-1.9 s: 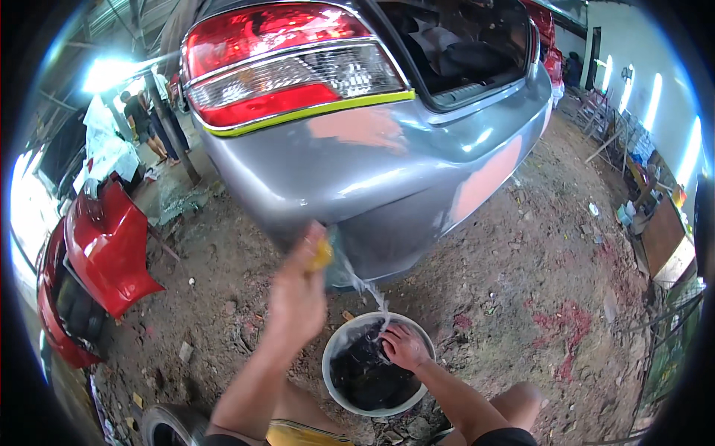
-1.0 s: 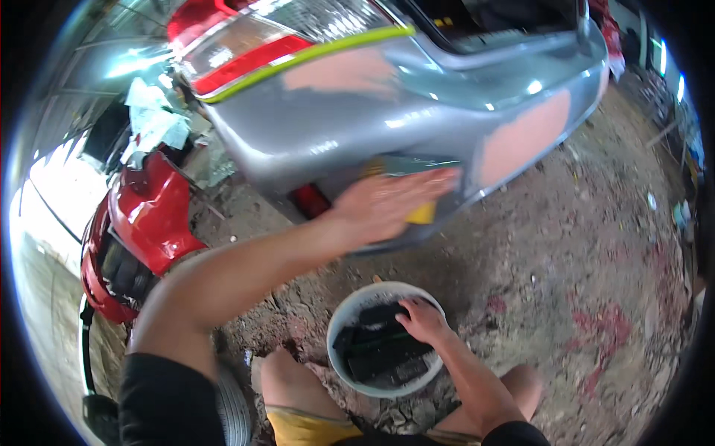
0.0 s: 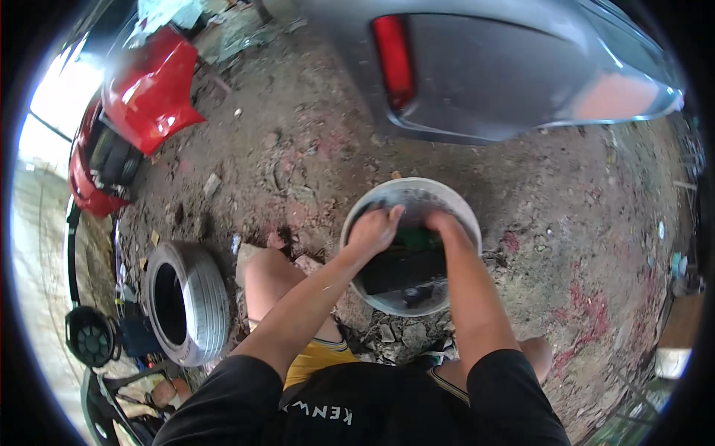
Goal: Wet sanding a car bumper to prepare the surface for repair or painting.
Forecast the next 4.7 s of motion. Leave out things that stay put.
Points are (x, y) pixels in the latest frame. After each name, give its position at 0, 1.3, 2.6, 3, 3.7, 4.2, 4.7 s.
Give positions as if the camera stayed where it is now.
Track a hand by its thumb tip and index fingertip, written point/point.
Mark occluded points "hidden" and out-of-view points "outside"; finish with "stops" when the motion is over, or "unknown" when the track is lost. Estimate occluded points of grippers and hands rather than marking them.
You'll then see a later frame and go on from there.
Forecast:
folded black sandpaper sheet: hidden hidden (469, 240) (484, 247) (397, 193) (422, 221) (432, 227)
blue cloth: hidden (419, 216) (447, 213) (423, 215) (414, 194) stops
left hand: (401, 211)/(392, 217) (428, 225)/(426, 205) (424, 209)/(424, 195) (396, 197)/(394, 184) (391, 176)/(395, 172) (429, 212)/(417, 206) (559, 10)/outside
right hand: (423, 215)/(425, 213) (447, 234)/(448, 234) (457, 219)/(458, 220) (487, 220)/(489, 221) (433, 223)/(464, 187) (433, 218)/(427, 218) (428, 206)/(425, 208)

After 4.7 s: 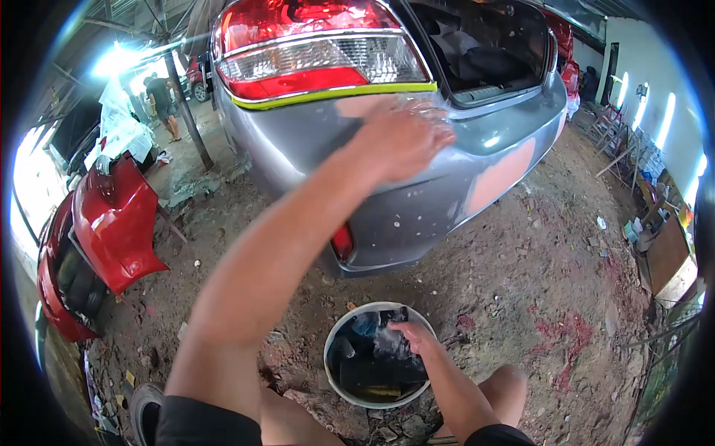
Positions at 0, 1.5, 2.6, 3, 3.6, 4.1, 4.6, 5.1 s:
folded black sandpaper sheet: (397, 338) (396, 114) (434, 115) (393, 124) (373, 136) (418, 147) (446, 161) (369, 126)
left hand: (441, 151)/(431, 138) (368, 320)/(355, 320) (363, 320)/(350, 319) (362, 320)/(350, 318) (361, 321)/(351, 317) (362, 323)/(350, 320) (363, 321)/(351, 316) (365, 322)/(355, 315)
right hand: (388, 323)/(386, 325) (396, 127)/(375, 108) (433, 127)/(415, 103) (394, 133)/(387, 110) (361, 162)/(357, 121) (410, 164)/(404, 129) (427, 170)/(424, 133) (374, 152)/(357, 114)

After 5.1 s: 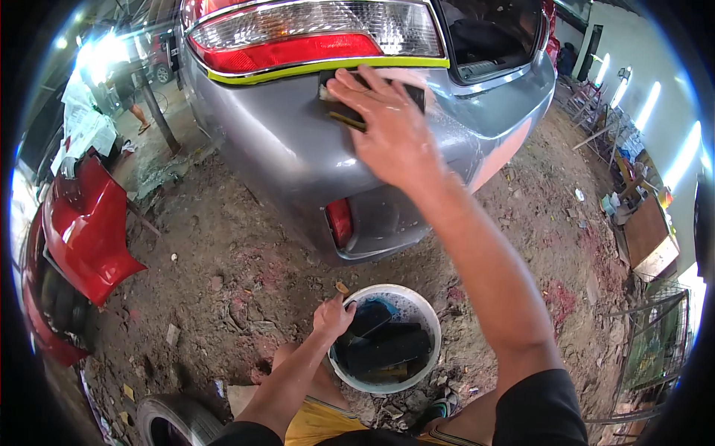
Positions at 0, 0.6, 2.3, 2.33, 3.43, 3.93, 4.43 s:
folded black sandpaper sheet: (366, 100) (385, 110) (378, 105) (362, 102) (397, 96) (433, 112) (445, 106)
left hand: (354, 304)/(342, 298) (354, 304)/(342, 295) (354, 303)/(337, 279) stops
right hand: (371, 130)/(353, 87) (391, 128)/(370, 91) (385, 133)/(360, 98) (376, 126)/(348, 91) (400, 103)/(392, 82) (434, 112)/(439, 112) (425, 106)/(428, 97)

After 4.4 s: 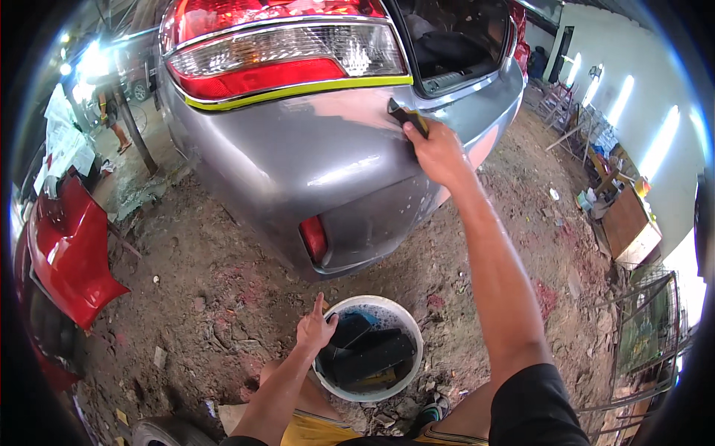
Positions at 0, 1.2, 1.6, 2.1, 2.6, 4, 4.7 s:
folded black sandpaper sheet: (409, 118) (401, 103) (393, 102) (379, 105) (372, 107) (353, 102) (448, 281)
left hand: (338, 316)/(319, 291) (336, 314)/(318, 291) (336, 314)/(317, 291) (337, 313)/(319, 291) (337, 312)/(320, 291) (336, 312)/(340, 320) (401, 149)/(389, 107)
right hand: (389, 120)/(392, 111) (418, 118)/(389, 91) (416, 115)/(388, 91) (398, 116)/(380, 95) (383, 114)/(377, 98) (371, 110)/(373, 108) (450, 272)/(451, 272)

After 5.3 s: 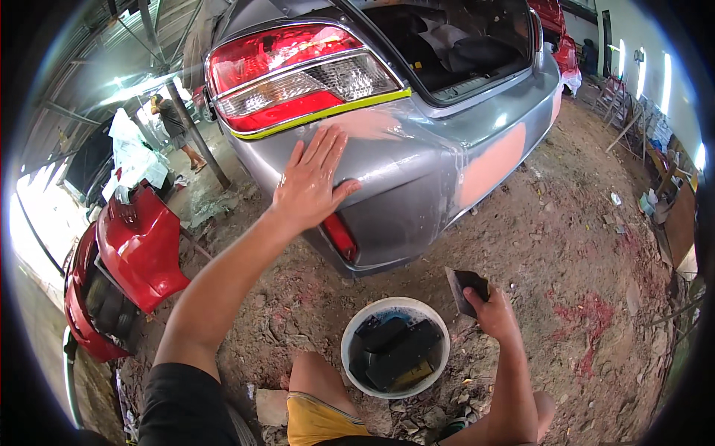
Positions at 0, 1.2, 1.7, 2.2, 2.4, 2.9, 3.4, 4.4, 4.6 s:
folded black sandpaper sheet: (468, 291) (329, 312) (331, 339) (362, 351) (390, 352) (393, 338) (366, 333) (383, 337) (391, 342)
curled black sandpaper sheet: (403, 355) (403, 355) (403, 355) (390, 335) (408, 335) (408, 335) (408, 335) hidden hidden
black sanding block: (384, 333) (378, 336) (368, 321) (368, 321) (368, 321) (368, 321) (368, 321) hidden hidden
left hand: (357, 182)/(345, 133) (319, 304)/(324, 303) (327, 325)/(341, 320) (360, 338)/(372, 339) (384, 338)/(383, 337) (383, 331)/(382, 333) (354, 320)/(365, 322) (369, 325)/(392, 320) (381, 333)/(387, 326)
right hand: (467, 288)/(473, 291) (393, 331)/(395, 310) (417, 365)/(399, 335) (402, 350)/(404, 328) (420, 386)/(428, 376) (416, 385)/(419, 380) (392, 388)/(398, 382) (386, 348)/(395, 319) (388, 349)/(396, 332)

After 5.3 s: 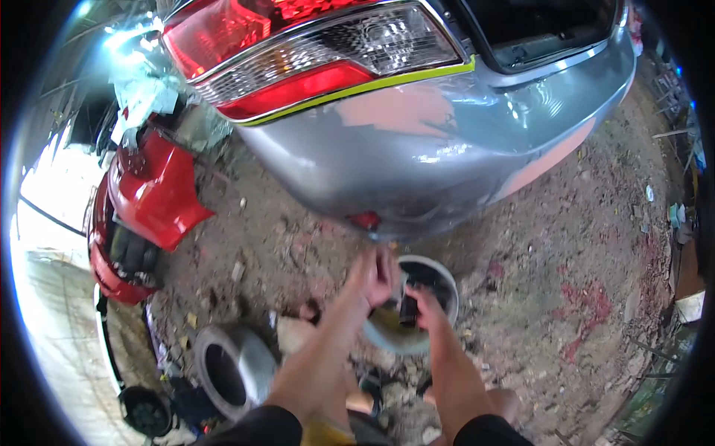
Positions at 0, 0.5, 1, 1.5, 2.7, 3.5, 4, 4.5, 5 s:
folded black sandpaper sheet: (409, 307) (569, 345) (646, 378) (366, 171) (450, 182) (357, 187) (461, 143) (352, 157) (341, 132)
left hand: (377, 241)/(381, 256) outside/(339, 6) outside unknown
right hand: (408, 285)/(407, 282) (576, 326)/(573, 324) (665, 357)/(663, 348) (353, 164)/(391, 162) (450, 154)/(478, 178) (358, 185)/(389, 172) (402, 113)/(430, 102) (341, 173)/(355, 139) (340, 167)/(352, 127)

